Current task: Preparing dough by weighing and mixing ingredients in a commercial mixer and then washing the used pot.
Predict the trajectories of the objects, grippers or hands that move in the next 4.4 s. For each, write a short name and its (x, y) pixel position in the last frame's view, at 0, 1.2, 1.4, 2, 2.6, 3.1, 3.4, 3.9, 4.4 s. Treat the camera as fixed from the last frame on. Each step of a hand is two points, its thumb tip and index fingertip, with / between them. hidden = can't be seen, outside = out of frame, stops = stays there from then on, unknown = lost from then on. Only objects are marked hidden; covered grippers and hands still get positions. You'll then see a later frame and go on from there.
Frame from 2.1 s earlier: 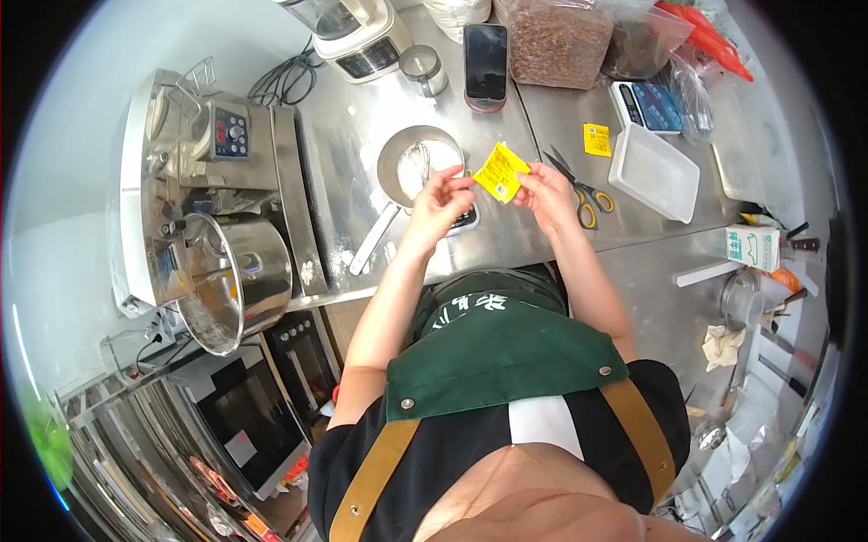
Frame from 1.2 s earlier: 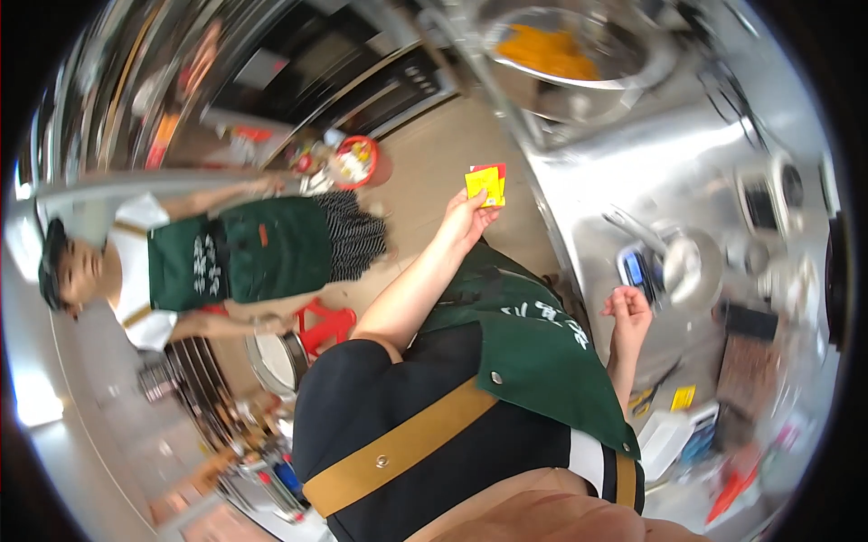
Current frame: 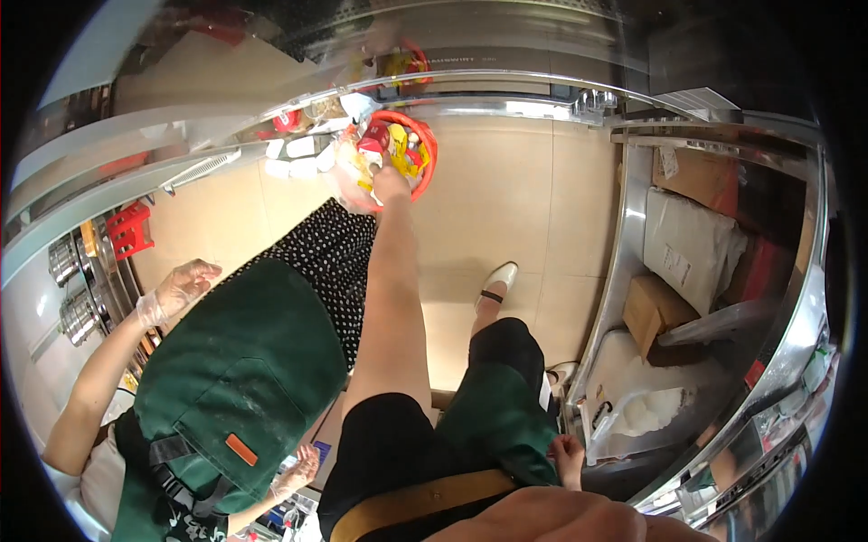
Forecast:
left hand: (401, 172)/(387, 154) (506, 384)/(514, 368) (539, 426)/(545, 414) (595, 516)/(599, 512) (660, 525)/(678, 520) (653, 515)/(666, 505) (660, 518)/(672, 510) outside outside
right hand: (557, 439)/(557, 441) (542, 459)/(540, 462) (553, 480)/(551, 479) (564, 519)/(564, 519) (644, 530)/(654, 533) outside outside/(647, 540) (651, 529)/(658, 523) (647, 534)/(654, 527)

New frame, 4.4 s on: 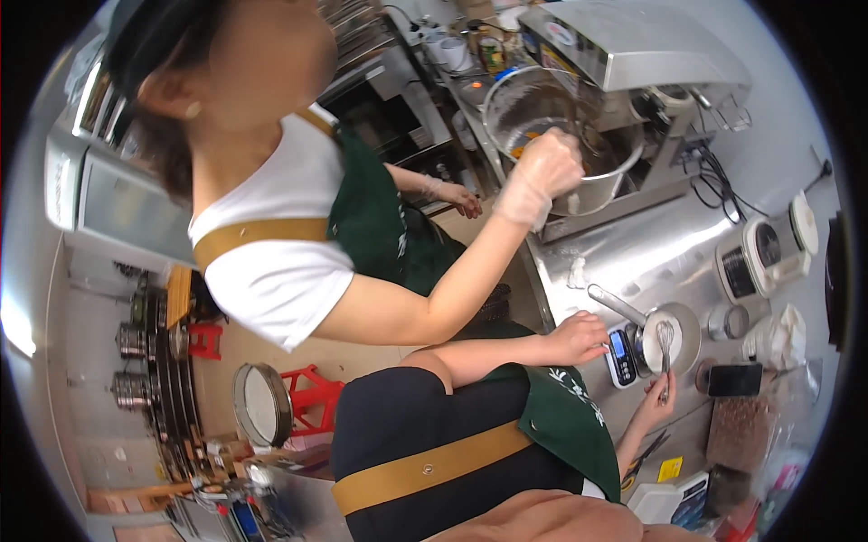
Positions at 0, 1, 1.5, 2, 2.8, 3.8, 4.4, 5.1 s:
steel saucepan with long handle: (669, 339) (669, 337) (669, 343) (662, 328) (654, 296) (511, 95) (505, 98) (492, 84)
wire whisk with grey handle: (666, 355) (665, 347) (654, 358) (664, 354) (669, 319) (667, 312) (648, 305) (641, 300)
left hand: (603, 354)/(603, 346) (621, 333)/(632, 321) (618, 324)/(635, 310) (609, 339)/(602, 321) (596, 350)/(592, 342) (483, 172)/(485, 157) (477, 178)/(471, 145) (471, 174)/(468, 143)
right hand: (664, 377)/(669, 370) (654, 361)/(665, 357) (622, 377)/(649, 375) (647, 372)/(660, 367) (690, 382)/(688, 368) (688, 373)/(682, 357) (676, 362)/(671, 347) (669, 356)/(664, 342)

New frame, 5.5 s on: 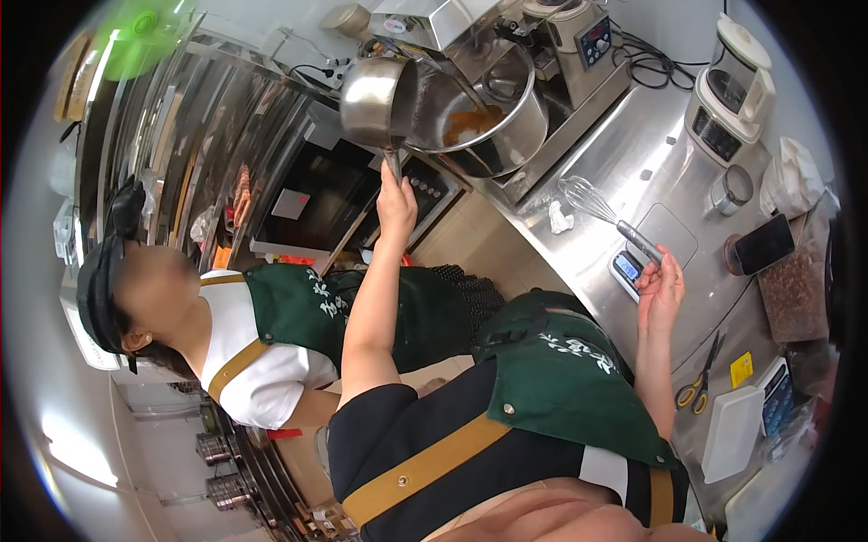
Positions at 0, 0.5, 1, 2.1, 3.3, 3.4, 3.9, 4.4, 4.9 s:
steel saucepan with long handle: (378, 103) (362, 101) (381, 110) (383, 100) (396, 106) (397, 107) (397, 106) (398, 105) (383, 142)
wire whisk with grey handle: (610, 218) (611, 215) (403, 99) (404, 103) (419, 105) (416, 111) (426, 128) (432, 120) (440, 131)
left hand: (406, 180)/(387, 155) (400, 171)/(399, 170) (412, 189)/(407, 176) (404, 178)/(398, 162) (402, 184)/(391, 164) (403, 184)/(392, 162) (404, 183)/(393, 162) (403, 183)/(391, 163) (412, 224)/(416, 214)
right hand: (670, 257)/(659, 246) (667, 253)/(658, 242) (435, 110)/(427, 98) (445, 114)/(439, 103) (446, 111)/(437, 98) (442, 117)/(437, 107) (460, 130)/(454, 121) (477, 141)/(460, 121) (508, 160)/(502, 138)

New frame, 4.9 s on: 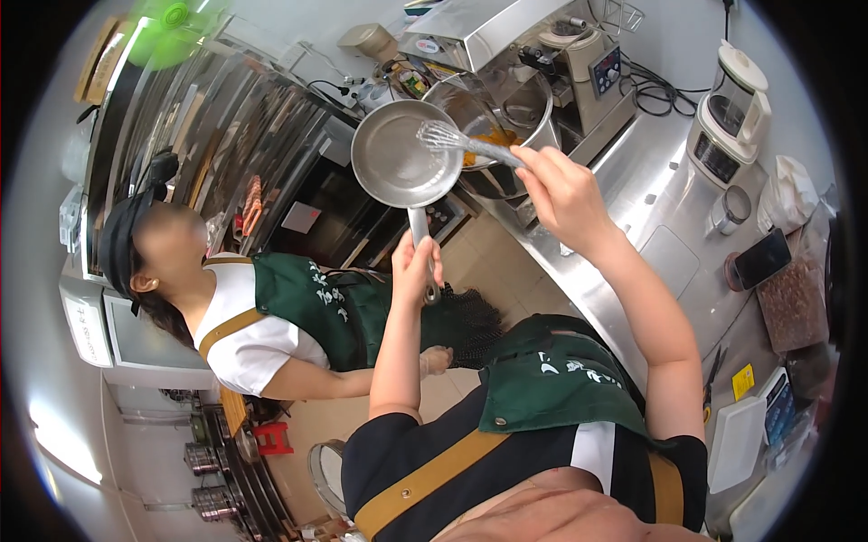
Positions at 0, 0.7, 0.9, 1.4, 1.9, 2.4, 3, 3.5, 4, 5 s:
steel saucepan with long handle: (407, 154) (629, 164) (636, 145) (648, 146) stops
wire whisk with grey handle: (468, 144) (646, 170) (653, 152) (663, 151) (661, 152) (661, 152) (661, 152) (661, 152) (661, 152) hidden
white rectangular plastic tray: (736, 442) (736, 442) (736, 442) (736, 447) (672, 258) (669, 251) stops
left hand: (429, 237)/(432, 228) (600, 206)/(607, 209) (611, 172)/(617, 177) (625, 165)/(623, 178) (579, 242)/(579, 242) (625, 338)/(630, 324) (623, 338)/(631, 324) (586, 311)/(573, 309) (517, 329)/(504, 337) (465, 362)/(459, 368)
right hand: (529, 174)/(525, 153) (672, 297)/(713, 290) (705, 383)/(720, 391) (713, 478)/(709, 474) (676, 299)/(668, 301) (658, 369)/(658, 373) (650, 369)/(650, 369) (690, 339)/(695, 335) (681, 329)/(687, 324) (654, 333)/(667, 316)

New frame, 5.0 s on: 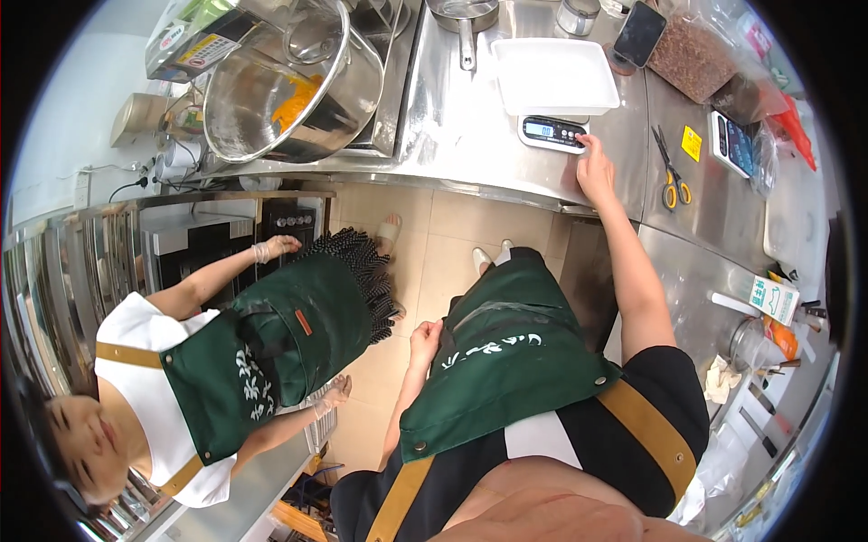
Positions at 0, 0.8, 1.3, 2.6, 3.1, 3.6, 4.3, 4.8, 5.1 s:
left hand: (440, 321)/(439, 331) (443, 315)/(441, 326) (432, 254)/(428, 263) (427, 243)/(427, 248) (443, 236)/(441, 241) (437, 260)/(435, 264) (411, 302)/(409, 307) (386, 301)/(384, 306) (379, 302)/(377, 306)
right hand: (588, 158)/(589, 135) (589, 122)/(590, 112) (510, 194)/(513, 191) (515, 140)/(522, 130) (523, 155)/(532, 150) (522, 170)/(529, 168) (516, 182)/(517, 185) (497, 220)/(493, 224) (497, 222)/(491, 225)

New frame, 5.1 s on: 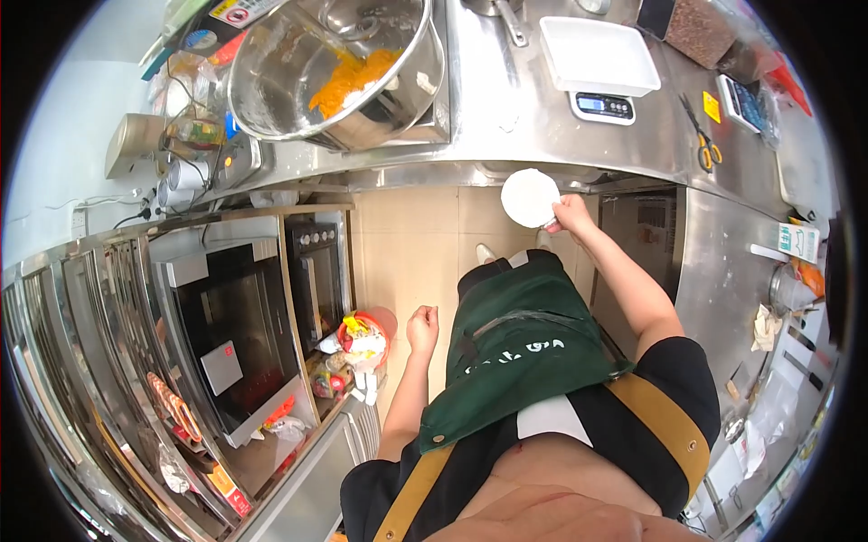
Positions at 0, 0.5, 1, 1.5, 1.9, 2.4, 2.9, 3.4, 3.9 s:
round metal scoop: (530, 198) (615, 55) (601, 57) (610, 53) (622, 41) (622, 37) (615, 31) (631, 68) (545, 162)
left hand: (435, 308)/(432, 314) (448, 298)/(444, 303) (445, 309)/(443, 315) (448, 317)/(447, 323) (446, 325)/(445, 331) (444, 323)/(443, 330) (439, 332)/(438, 338) (447, 330)/(445, 335) (499, 305)/(497, 313)
right hand: (553, 205)/(546, 210) (635, 70)/(627, 75) (625, 59)/(625, 65) (625, 54)/(626, 54) (635, 52)/(638, 49) (638, 44)/(641, 43) (633, 36)/(639, 40) (654, 90)/(647, 93) (560, 165)/(558, 169)

